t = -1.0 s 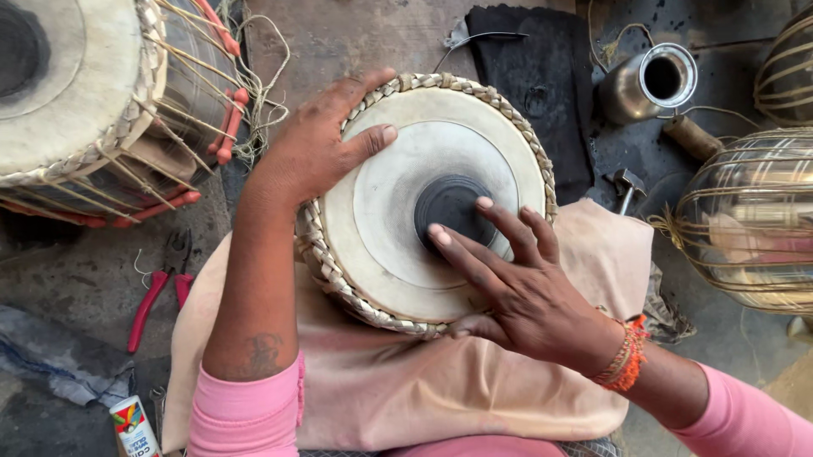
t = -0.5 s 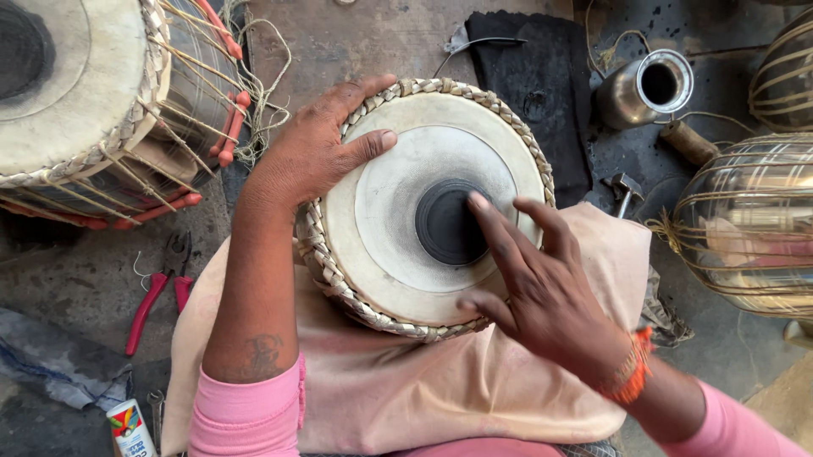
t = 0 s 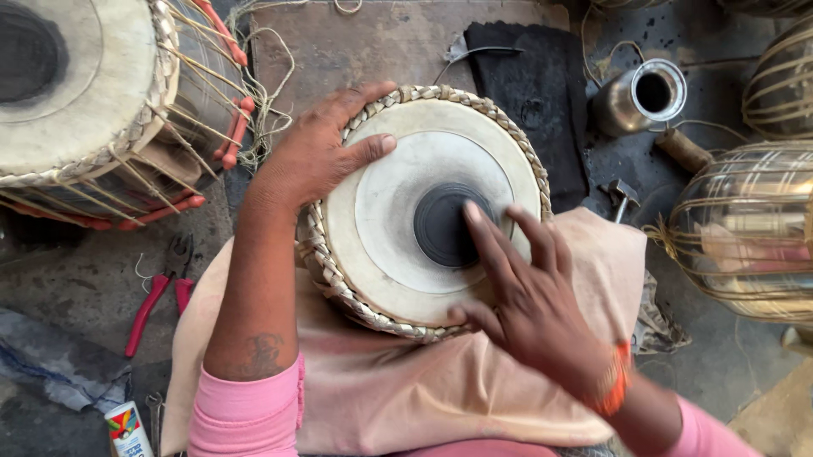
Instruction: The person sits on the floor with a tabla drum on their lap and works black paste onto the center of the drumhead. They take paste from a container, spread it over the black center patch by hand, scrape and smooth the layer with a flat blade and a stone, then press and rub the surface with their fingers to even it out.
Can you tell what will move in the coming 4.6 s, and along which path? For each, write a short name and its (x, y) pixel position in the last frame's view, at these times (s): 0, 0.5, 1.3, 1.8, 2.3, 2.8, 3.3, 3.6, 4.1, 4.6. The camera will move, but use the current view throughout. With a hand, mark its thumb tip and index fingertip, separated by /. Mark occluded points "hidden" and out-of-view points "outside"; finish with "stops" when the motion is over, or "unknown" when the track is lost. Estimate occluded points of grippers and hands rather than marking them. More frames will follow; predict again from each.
left hand: (396, 145)/(388, 85) (408, 141)/(385, 68) (411, 150)/(398, 83) (415, 152)/(403, 82) (402, 141)/(379, 86) (403, 144)/(394, 85) (407, 148)/(392, 89) (394, 138)/(353, 105) (404, 139)/(400, 85) (407, 139)/(401, 89)
right hand: (442, 313)/(470, 211) (485, 283)/(488, 213) (470, 327)/(476, 217) (441, 288)/(450, 195) (430, 290)/(447, 193) (450, 318)/(444, 220) (439, 275)/(473, 183) (468, 259)/(487, 193) (431, 294)/(431, 199) (435, 269)/(460, 174)

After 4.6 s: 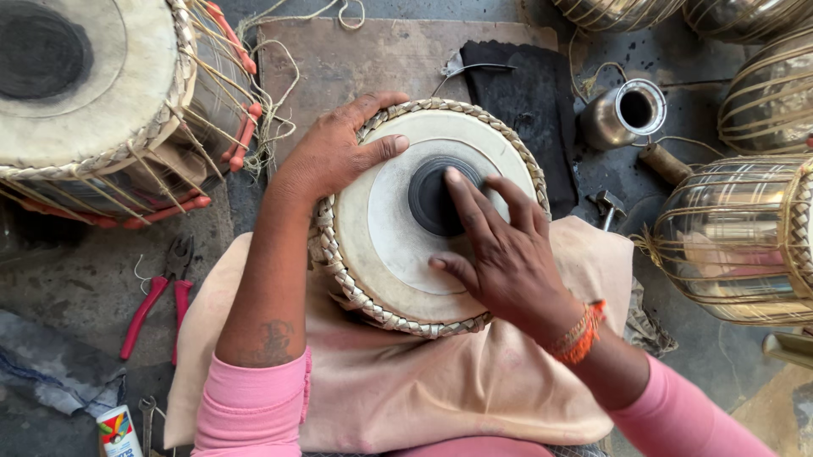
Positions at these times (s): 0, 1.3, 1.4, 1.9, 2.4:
left hand: (408, 147)/(403, 100) (409, 146)/(398, 98) (409, 142)/(397, 99) (399, 138)/(376, 110) (398, 135)/(372, 107)
right hand: (435, 269)/(459, 179) (434, 280)/(457, 185) (424, 300)/(445, 198) (417, 301)/(424, 207) (411, 293)/(418, 202)

